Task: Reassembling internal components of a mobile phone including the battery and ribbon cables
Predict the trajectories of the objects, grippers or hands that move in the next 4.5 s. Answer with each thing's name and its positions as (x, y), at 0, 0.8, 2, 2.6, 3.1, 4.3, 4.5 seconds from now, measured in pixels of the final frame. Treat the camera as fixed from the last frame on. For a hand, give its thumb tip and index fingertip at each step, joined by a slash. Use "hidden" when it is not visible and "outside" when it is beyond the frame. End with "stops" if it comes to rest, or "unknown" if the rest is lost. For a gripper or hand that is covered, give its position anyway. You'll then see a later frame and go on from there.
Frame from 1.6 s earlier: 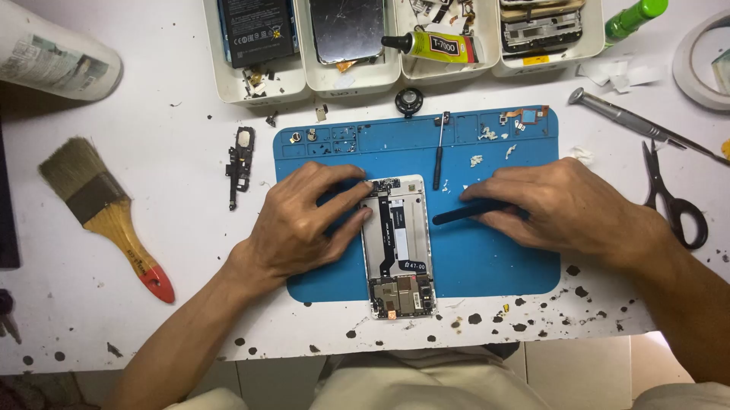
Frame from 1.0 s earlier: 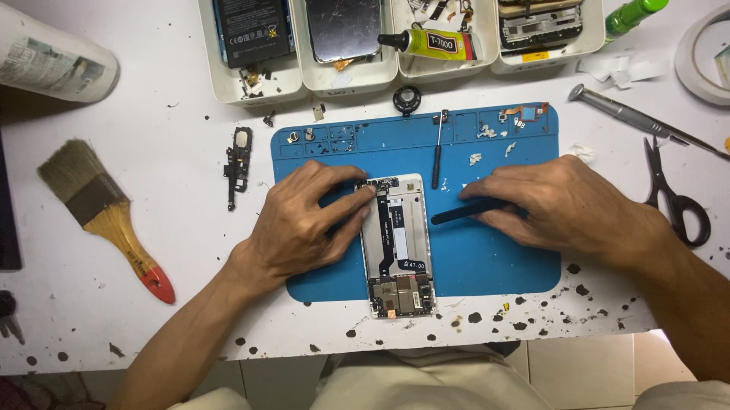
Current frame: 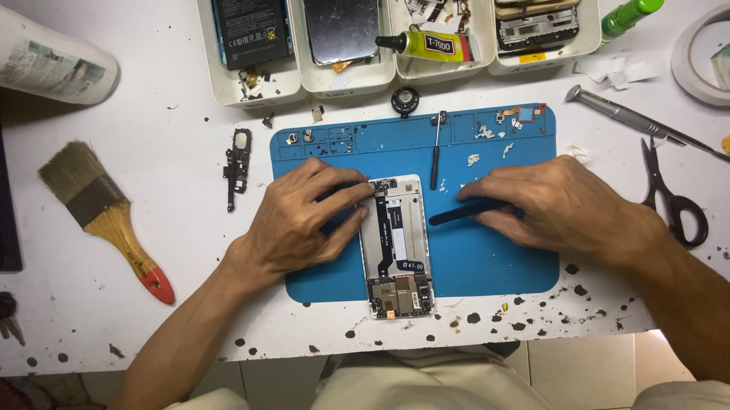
black tweezers: (481, 207) (494, 209) hidden hidden hidden (522, 229) (522, 229)
left hand: (370, 207)/(369, 191) (339, 223)/(355, 206) (339, 217)/(346, 211) (336, 215)/(343, 212) (336, 214)/(344, 210) (318, 207)/(307, 205) (318, 221)/(268, 232)
right hand: (482, 225)/(461, 197) (484, 227)/(468, 190) (390, 194)/(372, 186) (384, 196)/(371, 189) (392, 200)/(371, 189) (500, 304)/(501, 275) (540, 313)/(544, 306)

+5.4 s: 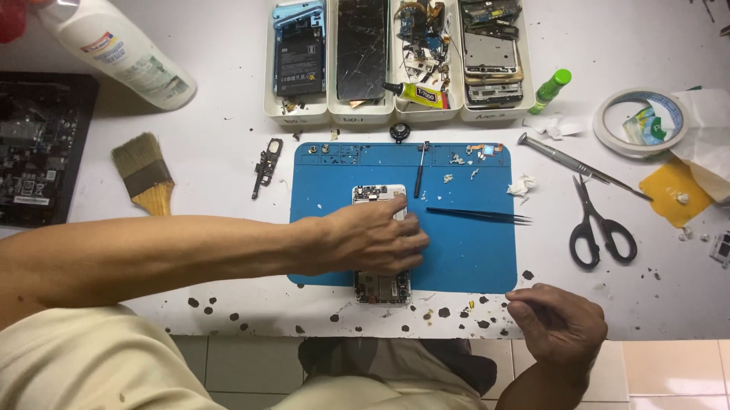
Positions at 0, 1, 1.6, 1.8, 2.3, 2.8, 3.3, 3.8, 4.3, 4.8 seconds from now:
opened white phone chassis: (381, 244) (379, 218) (368, 234) (367, 233) (366, 240) (370, 240) (379, 232) stops
left hand: (394, 258)/(407, 248) (384, 261)/(342, 191) (334, 268)/(318, 222) (337, 270)/(322, 226) (340, 273)/(324, 224) (343, 268)/(329, 222) (361, 266)/(344, 216) (334, 275)/(336, 244) (343, 236)/(334, 230) (359, 207)/(362, 185)
right hand: (510, 299)/(514, 295) (410, 227)/(391, 202) (395, 209)/(388, 198) (395, 212)/(392, 194) (388, 221)/(385, 199) (393, 226)/(390, 205) (411, 225)/(404, 197) (430, 219)/(420, 194) (405, 187)/(400, 181) (400, 189)/(393, 188)

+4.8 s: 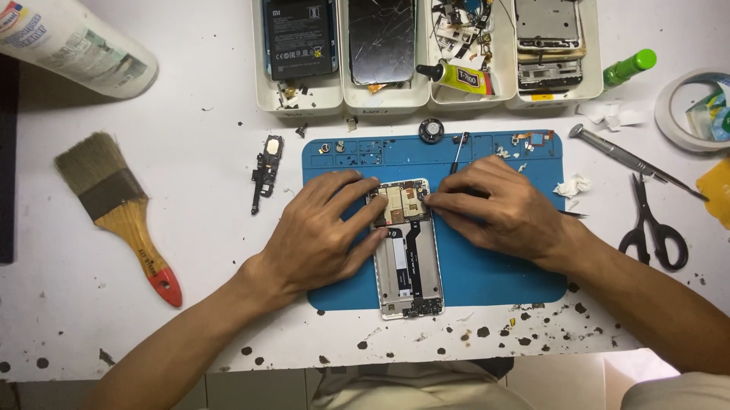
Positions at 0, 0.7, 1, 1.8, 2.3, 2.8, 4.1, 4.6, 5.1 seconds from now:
left hand: (386, 228)/(388, 198) (384, 225)/(387, 199) (383, 225)/(387, 199) (385, 225)/(389, 199) (384, 222)/(383, 199) (386, 237)/(384, 210) (370, 224)/(383, 215) (354, 226)/(377, 217) (352, 229)/(372, 219)
right hand: (437, 205)/(429, 204) (436, 203)/(426, 202) (438, 202)/(427, 201) (442, 199)/(430, 200) (438, 210)/(426, 205) (414, 244)/(413, 208) (422, 207)/(408, 192) (408, 215)/(410, 190) (409, 211)/(410, 189)

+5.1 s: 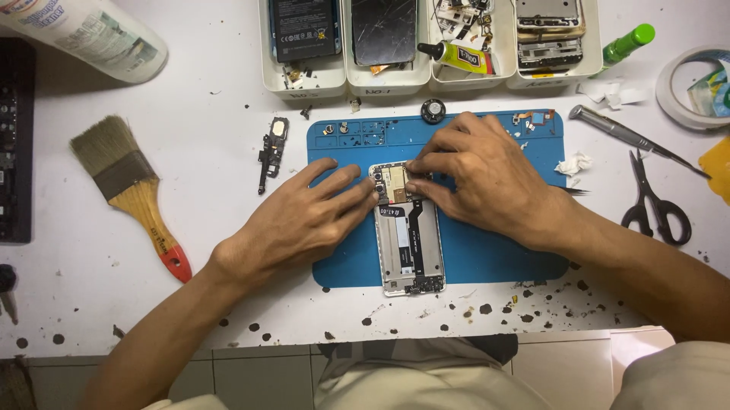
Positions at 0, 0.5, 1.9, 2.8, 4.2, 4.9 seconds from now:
left hand: (356, 204)/(374, 194) (361, 199)/(373, 197) (368, 176)/(368, 189) (158, 105)/(144, 108) (303, 65)/outside (301, 68)/(300, 26)
right hand: (410, 187)/(412, 166) (408, 187)/(414, 168) (424, 189)/(418, 160) (637, 83)/(692, 109) (599, 107)/(658, 125) (591, 120)/(643, 126)

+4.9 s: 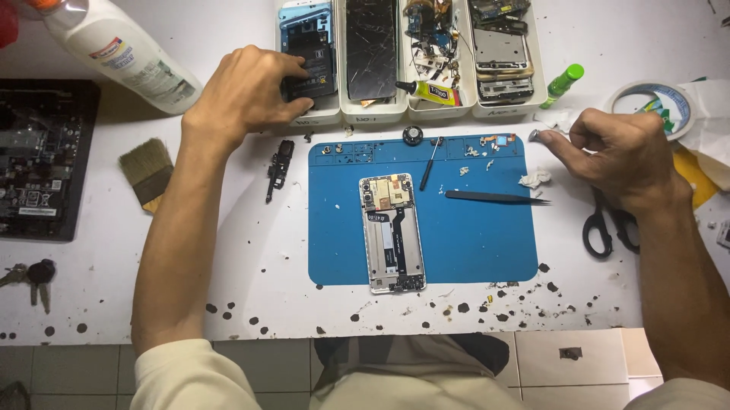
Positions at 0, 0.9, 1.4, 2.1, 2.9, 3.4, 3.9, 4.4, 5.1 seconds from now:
black phone battery: (309, 66) (309, 68) (310, 84) (416, 182) (390, 224) (389, 233) stops
left hand: (302, 100)/(303, 70) (297, 85)/(305, 74) (291, 93)/(299, 92) (362, 199)/(385, 176) (380, 306)/(380, 196) (379, 300)/(385, 202) (380, 295)/(382, 206) (379, 294)/(383, 213) (385, 286)/(374, 237)
right hand: (543, 142)/(584, 146) (531, 145)/(569, 151) (514, 149)/(529, 153) (432, 175)/(420, 149) (407, 225)/(399, 197) (403, 236)/(396, 203) (399, 241)/(397, 206) (400, 241)/(399, 202) (413, 260)/(408, 225)

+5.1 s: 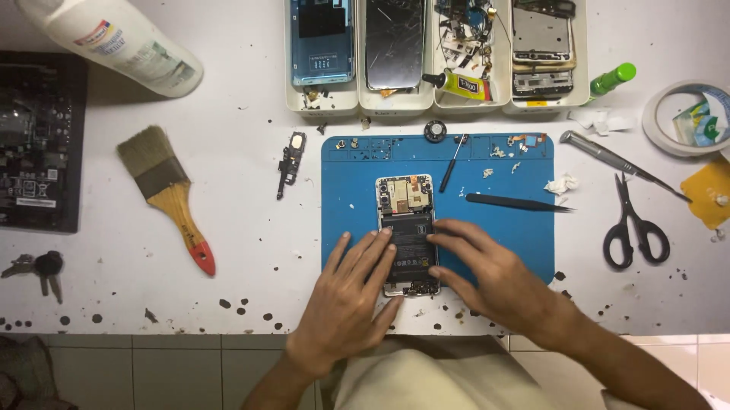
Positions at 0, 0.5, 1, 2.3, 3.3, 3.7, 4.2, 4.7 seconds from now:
left hand: (404, 297)/(394, 248) (397, 268)/(395, 239) (408, 259)/(361, 205) (410, 239)/(385, 190) (405, 226)/(381, 192) (394, 204)/(404, 184) (374, 169)/(384, 167) (356, 165)/(366, 166)
right hand: (433, 273)/(431, 237) (422, 280)/(420, 236) (444, 257)/(450, 213) (436, 240)/(438, 210) (424, 230)/(437, 201) (451, 181)/(469, 165) (450, 183)/(463, 165) (455, 179)/(466, 145)

